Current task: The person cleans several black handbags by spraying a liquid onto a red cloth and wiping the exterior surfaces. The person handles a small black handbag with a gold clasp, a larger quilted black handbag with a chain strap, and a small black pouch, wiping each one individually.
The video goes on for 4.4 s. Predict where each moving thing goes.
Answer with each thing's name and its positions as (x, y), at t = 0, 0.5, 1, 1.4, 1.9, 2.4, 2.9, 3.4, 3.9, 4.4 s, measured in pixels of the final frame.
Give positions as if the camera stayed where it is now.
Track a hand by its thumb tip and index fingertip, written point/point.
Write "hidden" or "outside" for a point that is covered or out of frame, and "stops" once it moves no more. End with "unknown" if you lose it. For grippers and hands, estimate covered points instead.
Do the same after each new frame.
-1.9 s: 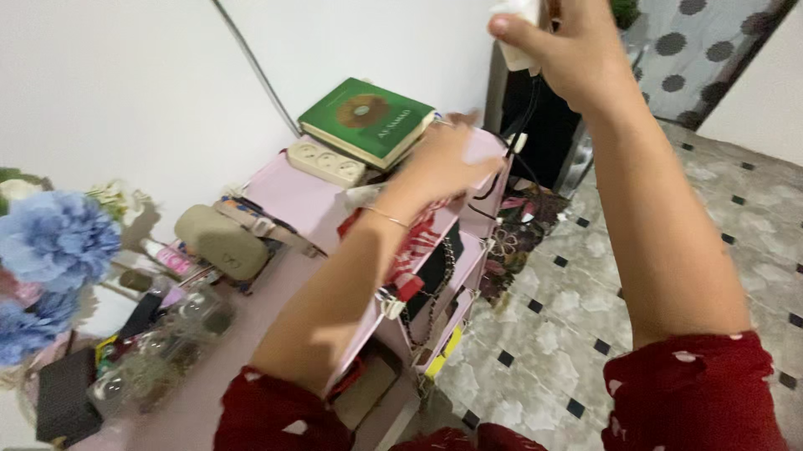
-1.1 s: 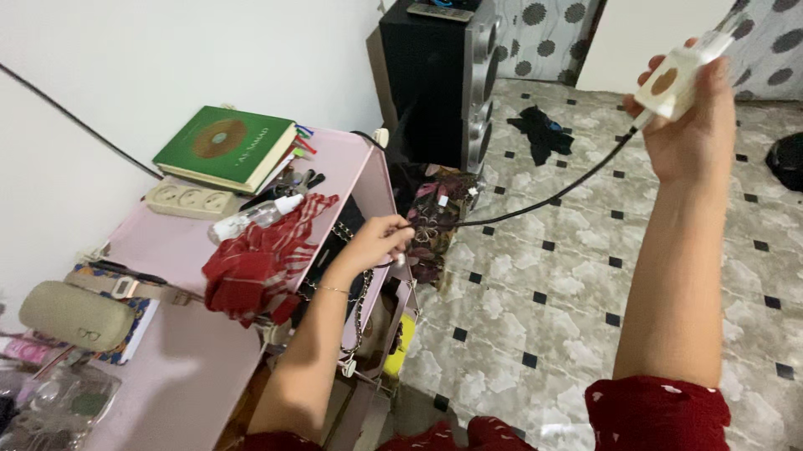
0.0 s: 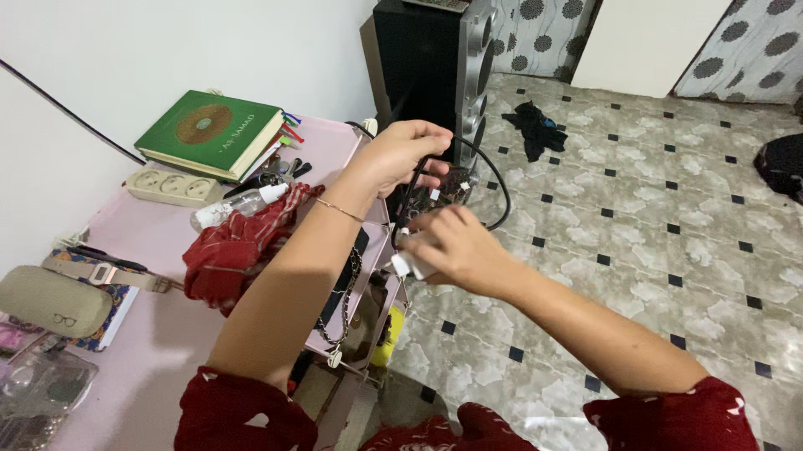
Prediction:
white charger with black cable: (414, 259) (391, 272) (476, 219) (569, 204) (555, 177) (565, 174) (519, 210) (410, 292) (322, 363) (257, 423)
left hand: (444, 140)/(449, 139) (448, 123)/(448, 125) (373, 179)/(389, 156) (394, 172)/(394, 168) (407, 97)/(408, 92) (446, 123)/(442, 122) (454, 260)/(455, 260) (359, 316)/(361, 321) (273, 390)/(277, 390) outside
right hand: (423, 276)/(402, 240) (406, 286)/(376, 260) (461, 257)/(468, 192) (541, 229)/(564, 172) (540, 185)/(560, 160) (556, 167)/(577, 158) (531, 194)/(517, 198) (426, 270)/(406, 282) (332, 334)/(320, 353) (249, 430)/(249, 423)

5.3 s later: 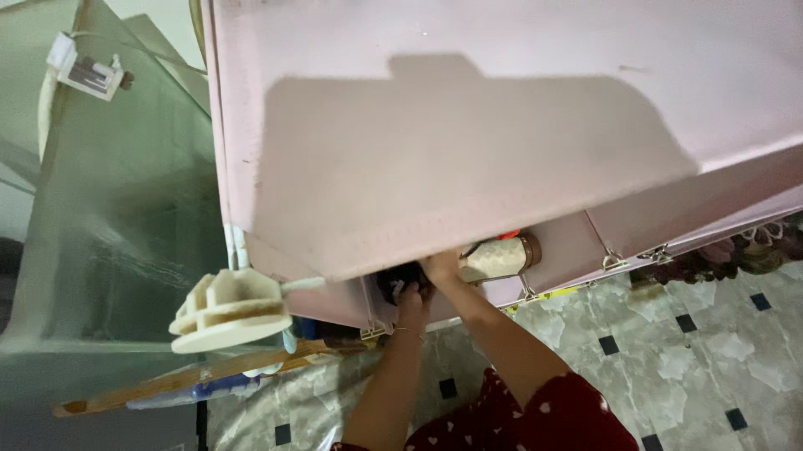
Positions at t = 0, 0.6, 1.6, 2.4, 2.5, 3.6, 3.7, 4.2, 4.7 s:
left hand: (417, 277)/(417, 279) (420, 276)/(425, 279) (423, 253)/(433, 255) unknown
right hand: (415, 247)/(421, 227) (417, 240)/(406, 234) (483, 280)/(508, 259) outside outside outside unknown

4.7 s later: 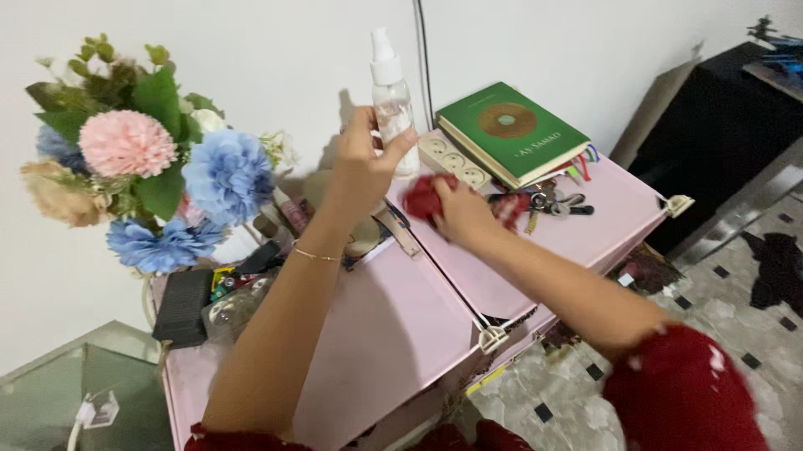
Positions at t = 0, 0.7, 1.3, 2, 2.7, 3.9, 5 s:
red checked cloth: (439, 200) (514, 256) (370, 345) (462, 242) (365, 272) (322, 372) (599, 199)
small clear spray bottle: (393, 106) (384, 127) (353, 138) (264, 216) (257, 226) (305, 215) (600, 280)
left hand: (409, 133)/(390, 121) (405, 148)/(385, 139) (384, 163)/(362, 138) (306, 236)/(293, 190) (295, 241)/(286, 197) (338, 235)/(331, 191) (590, 283)/(567, 266)
right hand: (431, 217)/(434, 182) (524, 277)/(498, 245) (343, 392)/(329, 353) (381, 281)/(398, 246) (323, 316)/(307, 291) (333, 429)/(283, 413) (648, 240)/(654, 209)

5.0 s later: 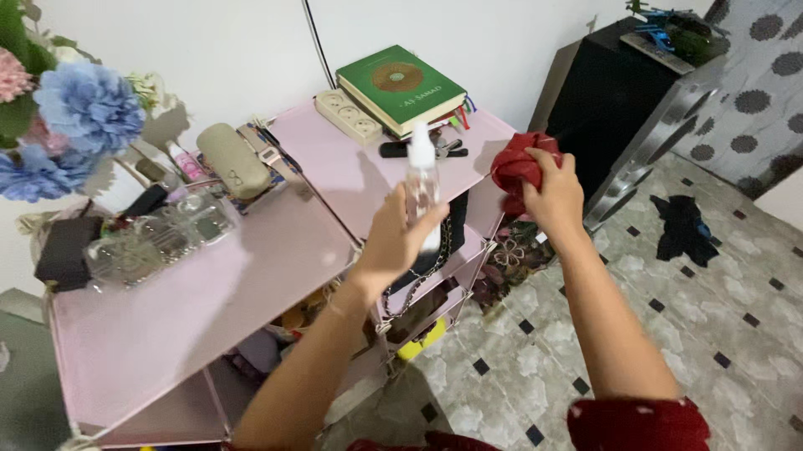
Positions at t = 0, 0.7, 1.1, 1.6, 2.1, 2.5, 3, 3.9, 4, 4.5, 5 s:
red checked cloth: (524, 168) (462, 248) (447, 257) (489, 220) (479, 236) (457, 248) (439, 198) (552, 265) (570, 289) (606, 375) (588, 413)
small clear spray bottle: (423, 188) (429, 264) (432, 262) (434, 257) (405, 302) (396, 306) (419, 310) (446, 308) (462, 312) (510, 310) (528, 323)
quilted black handbag with chain strap: (442, 244) (442, 244) (442, 244) (442, 244) (442, 244) (442, 244) (413, 225) (494, 267) (514, 280) (593, 353) (590, 395)
left hand: (445, 208)/(429, 196) (440, 270)/(427, 259) (443, 275)/(430, 269) (443, 272)/(430, 260) (418, 309)/(409, 299) (407, 310)/(401, 301) (428, 318)/(423, 304) (454, 320)/(455, 307) (468, 323)/(470, 310) (511, 317)/(503, 297) (535, 333)/(528, 317)
right hand: (525, 181)/(527, 150) (472, 258)/(466, 237) (464, 259)/(457, 246) (481, 237)/(480, 224) (479, 255)/(471, 236) (460, 265)/(452, 247) (426, 188)/(432, 179) (522, 245)/(532, 230) (545, 259)/(558, 245) (606, 357)/(627, 349) (590, 392)/(602, 392)

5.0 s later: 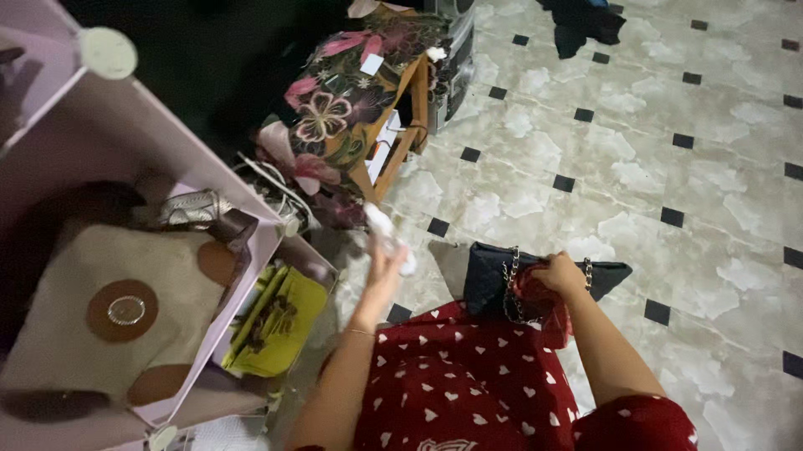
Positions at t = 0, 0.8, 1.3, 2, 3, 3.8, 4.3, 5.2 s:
red checked cloth: (542, 301) (586, 316) (449, 262) (87, 222) (537, 345) (361, 290) outside outside
small clear spray bottle: (389, 239) (413, 317) (345, 293) outside (439, 340) (330, 296) outside outside
quilted black handbag with chain strap: (533, 282) (583, 291) (622, 316) stops
small black pouch with strap: outside outside outside (1, 107) (518, 278) hidden hidden hidden
black handbag with gold clasp: outside outside outside outside outside outside outside (12, 14)
left hand: (405, 250)/(387, 228) (424, 327)/(417, 310) (362, 299)/(341, 274) (24, 325)/outside (449, 355)/(444, 329) (357, 307)/(345, 283) outside outside
right hand: (532, 273)/(547, 260) (580, 294)/(593, 281) (447, 245)/(450, 233) (18, 187)/outside (550, 298)/(551, 295) (362, 237)/(362, 241) outside unknown

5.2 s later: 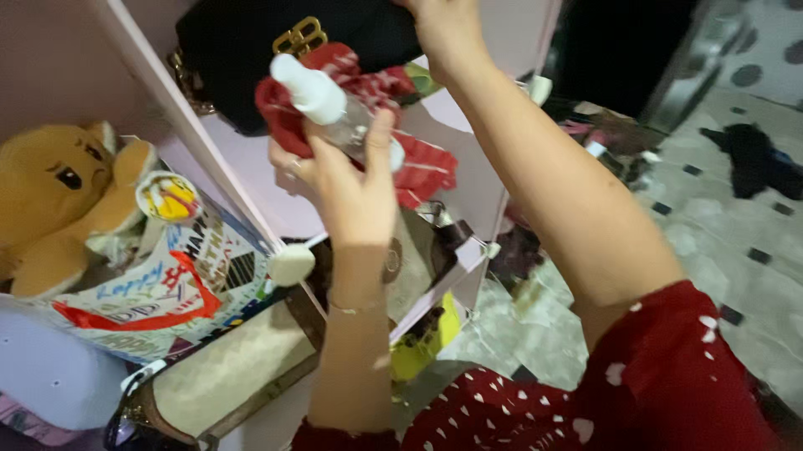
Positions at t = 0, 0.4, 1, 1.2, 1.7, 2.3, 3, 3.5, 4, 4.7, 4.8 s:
red checked cloth: (364, 113) (474, 147) (589, 348) (578, 379) (583, 365) (626, 322) (608, 428) outside outside outside outside
small clear spray bottle: (339, 115) (390, 163) (545, 337) (538, 366) (551, 355) (587, 295) (572, 402) (594, 450) outside outside outside
black handbag with gold clasp: (437, 76) (586, 104) outside (752, 354) (698, 384) (705, 376) outside (583, 437) (583, 437) outside outside
left hand: (389, 120)/(308, 97) (416, 181)/(399, 146) (551, 348)/(549, 334) (547, 368)/(546, 358) (559, 352)/(556, 352) (586, 292)/(598, 290) (572, 397)/(583, 404) outside/(602, 447) outside/(604, 450) (575, 433)/(559, 403) (581, 423)/(559, 398)

